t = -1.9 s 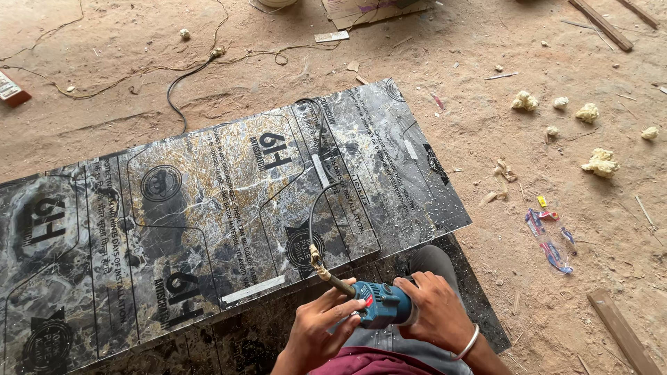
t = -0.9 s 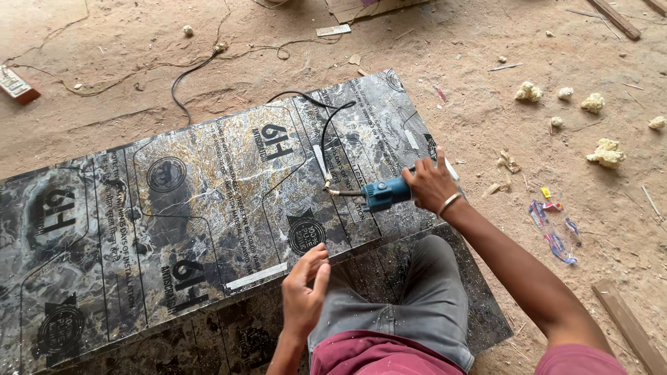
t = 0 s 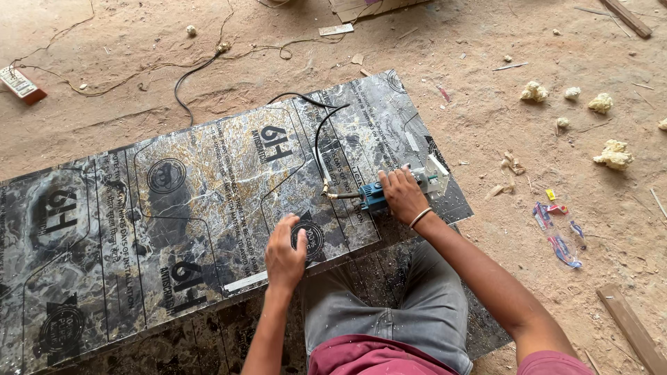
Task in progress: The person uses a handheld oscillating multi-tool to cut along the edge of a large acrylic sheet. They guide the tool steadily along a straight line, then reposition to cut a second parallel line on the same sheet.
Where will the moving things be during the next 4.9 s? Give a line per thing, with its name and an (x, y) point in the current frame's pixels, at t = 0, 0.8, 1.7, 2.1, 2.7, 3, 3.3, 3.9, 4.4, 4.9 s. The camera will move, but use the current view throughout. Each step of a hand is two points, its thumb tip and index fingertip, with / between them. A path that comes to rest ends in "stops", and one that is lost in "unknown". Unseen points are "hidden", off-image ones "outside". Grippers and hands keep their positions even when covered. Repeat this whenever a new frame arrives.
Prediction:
black power cord with taped splice: (318, 132) (318, 132) (318, 132) (318, 132) (318, 141) (300, 146) (279, 158) (277, 156) stops
left hand: (303, 230)/(296, 218) (297, 228)/(291, 218) (295, 227)/(291, 219) (295, 228)/(292, 220) (327, 185)/(333, 190) (315, 189)/(318, 187) (311, 197)/(310, 193) (300, 194)/(302, 190) stops
right hand: (391, 188)/(383, 171) (390, 203)/(378, 177) (392, 212)/(382, 184) (388, 213)/(382, 185) (384, 213)/(382, 187) (384, 213)/(381, 187) (384, 213)/(379, 179) (384, 217)/(380, 186) (390, 207)/(380, 183) (392, 205)/(377, 180)

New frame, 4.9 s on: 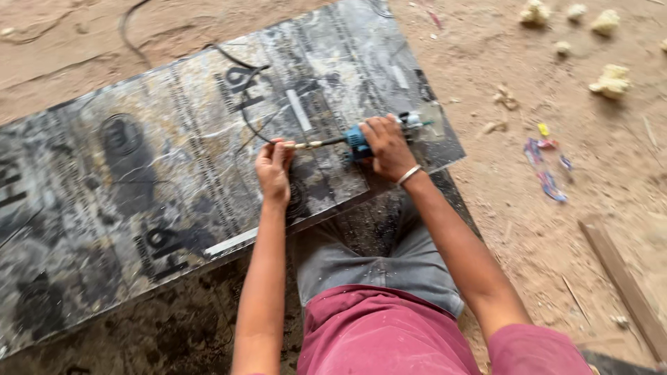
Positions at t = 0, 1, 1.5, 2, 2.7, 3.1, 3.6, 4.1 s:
right hand: (381, 151)/(364, 124) (367, 160)/(364, 123) (336, 160)/(343, 130) (307, 165)/(314, 149) (301, 149)/(303, 145) (300, 142)/(304, 147) (287, 158)/(296, 148) (295, 156)/(301, 160)

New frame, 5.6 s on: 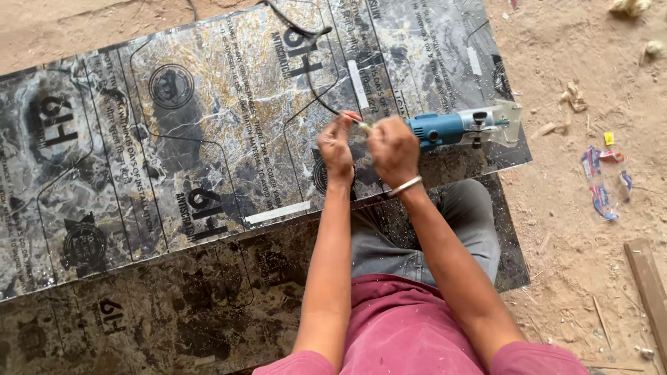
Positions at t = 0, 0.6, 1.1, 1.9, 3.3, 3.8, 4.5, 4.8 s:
black power cord with taped splice: (308, 73) (309, 64) (297, 69) (298, 66) (287, 70) (294, 68) (296, 65) (302, 66)
scrap of beige tape: (367, 129) (396, 183) (394, 185) (394, 185) hidden hidden hidden hidden
left hand: (342, 115)/(355, 115) (342, 120)/(349, 115) (340, 121)/(346, 115) (339, 119)/(347, 117) (354, 121)/(350, 114) (355, 125)/(345, 111) (354, 124)/(338, 112) (357, 130)/(351, 117)
right hand: (377, 122)/(380, 132) (400, 157)/(395, 153) (354, 119)/(361, 122) (355, 118)/(361, 122) (393, 185)/(400, 183) (387, 142)/(382, 138) (379, 130)/(390, 128) (380, 129)/(388, 129)

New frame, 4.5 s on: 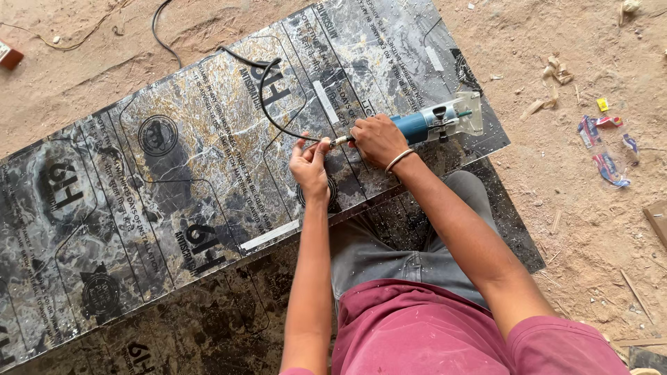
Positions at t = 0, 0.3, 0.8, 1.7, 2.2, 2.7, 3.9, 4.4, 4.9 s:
black power cord with taped splice: (261, 98) (266, 98) (273, 88) (265, 98) (267, 99) (260, 112) (267, 104) stops
left hand: (324, 141)/(309, 133) (329, 147)/(322, 135) (324, 139)/(308, 132) (303, 163)/(295, 151) (321, 145)/(322, 143) (323, 154)/(323, 144) (320, 136)/(321, 139) (263, 140)/(271, 154) (311, 153)/(313, 150)
right hand: (350, 143)/(361, 139) (351, 142)/(360, 140) (350, 141)/(360, 140) (351, 147)/(360, 142) (347, 152)/(359, 140) (340, 159)/(350, 131) (342, 147)/(348, 142) (343, 152)/(348, 137) (342, 155)/(347, 136)

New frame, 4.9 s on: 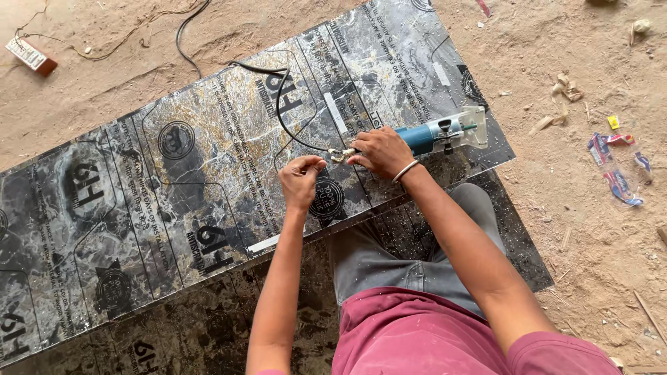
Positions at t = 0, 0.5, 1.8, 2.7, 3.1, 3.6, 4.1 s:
left hand: (319, 161)/(321, 158) (346, 171)/(335, 155) (334, 182)/(323, 172) (332, 169)/(319, 156) (333, 168)/(320, 155) (364, 212)/(359, 179) (367, 211)/(362, 181)
right hand: (348, 164)/(354, 146) (354, 149)/(352, 137) (474, 193)/(487, 185) (408, 150)/(400, 129) (398, 150)/(404, 131) (408, 145)/(401, 129) (412, 135)/(400, 115)

